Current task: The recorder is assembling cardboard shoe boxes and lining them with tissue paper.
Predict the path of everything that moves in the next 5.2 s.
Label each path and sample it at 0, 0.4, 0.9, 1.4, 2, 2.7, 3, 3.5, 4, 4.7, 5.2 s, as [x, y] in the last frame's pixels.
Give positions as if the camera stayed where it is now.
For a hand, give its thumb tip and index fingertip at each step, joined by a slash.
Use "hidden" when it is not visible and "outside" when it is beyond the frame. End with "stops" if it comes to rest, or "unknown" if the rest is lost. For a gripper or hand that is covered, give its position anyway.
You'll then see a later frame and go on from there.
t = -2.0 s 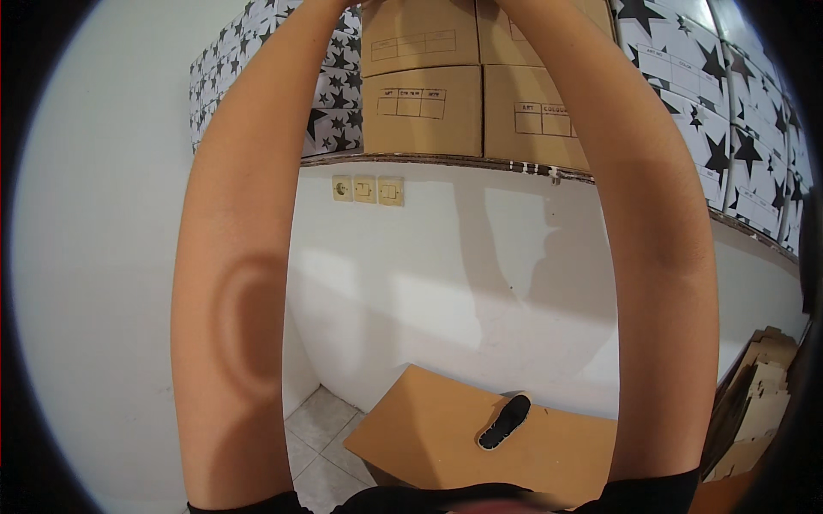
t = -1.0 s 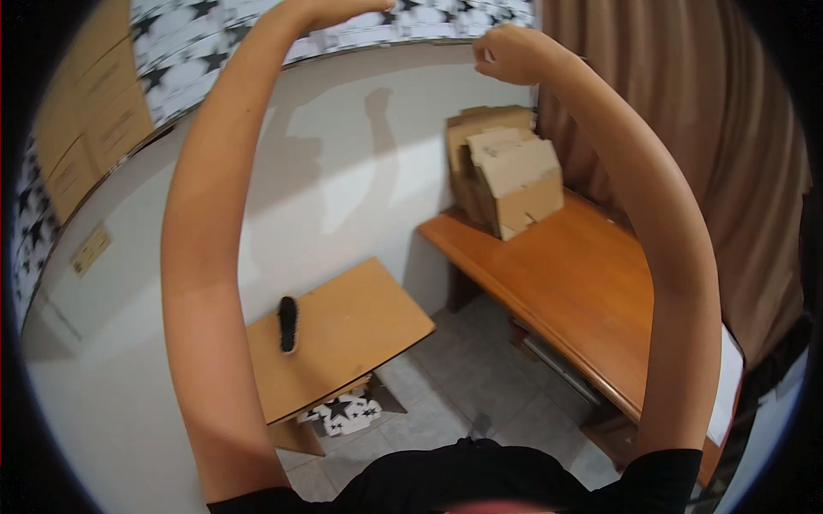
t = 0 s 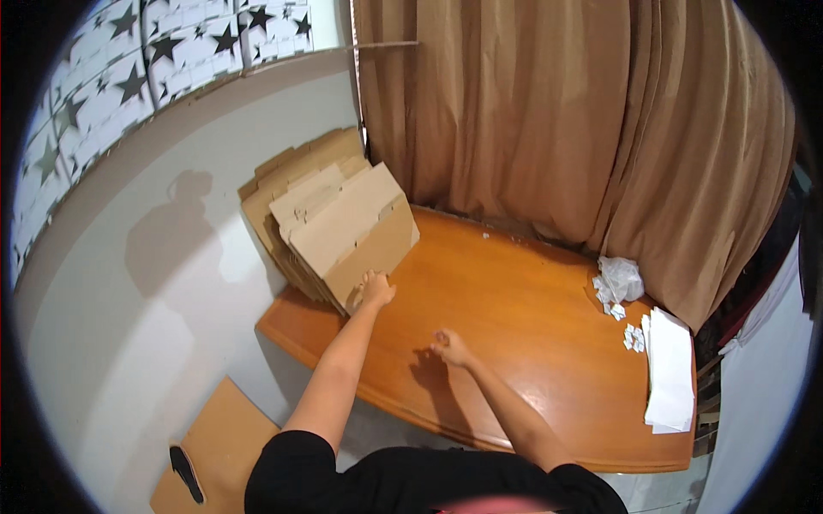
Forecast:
brown cardboard shoe box: [360, 238] [359, 235] [384, 239] [486, 241] [516, 251] [478, 317] [475, 321] [479, 329] [478, 338] stops
left hand: [393, 288]/[384, 275] [353, 255]/[351, 246] [397, 233]/[389, 230] [445, 243]/[439, 249] [439, 304]/[429, 282] [419, 300]/[420, 301] [415, 312]/[411, 298] [444, 336]/[422, 305] [439, 358]/[424, 306] [452, 360]/[447, 323] [452, 362]/[448, 325]
right hand: [431, 345]/[433, 334] [431, 345]/[433, 335] [461, 315]/[461, 310] [512, 295]/[489, 300] [551, 278]/[548, 264] [538, 296]/[537, 286] [516, 323]/[520, 318] [533, 351]/[545, 331] [531, 353]/[536, 335] [567, 356]/[559, 362] [509, 350]/[531, 326]

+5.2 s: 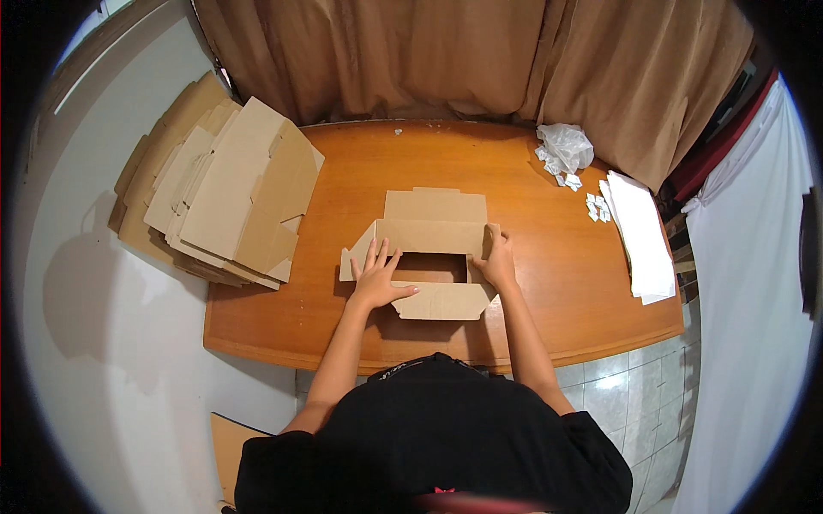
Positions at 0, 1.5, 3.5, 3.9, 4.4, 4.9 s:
brown cardboard shoe box: [432, 261] [432, 257] [439, 251] [440, 251] [443, 250] [477, 220]
left hand: [418, 295]/[397, 252] [392, 273]/[363, 245] [413, 259]/[381, 235] [412, 259]/[381, 233] [402, 268]/[390, 265] [479, 276]/[459, 233]
right hand: [474, 259]/[492, 226] [463, 264]/[499, 222] [478, 250]/[495, 223] [480, 257]/[496, 225] [489, 250]/[509, 232] [518, 266]/[516, 259]

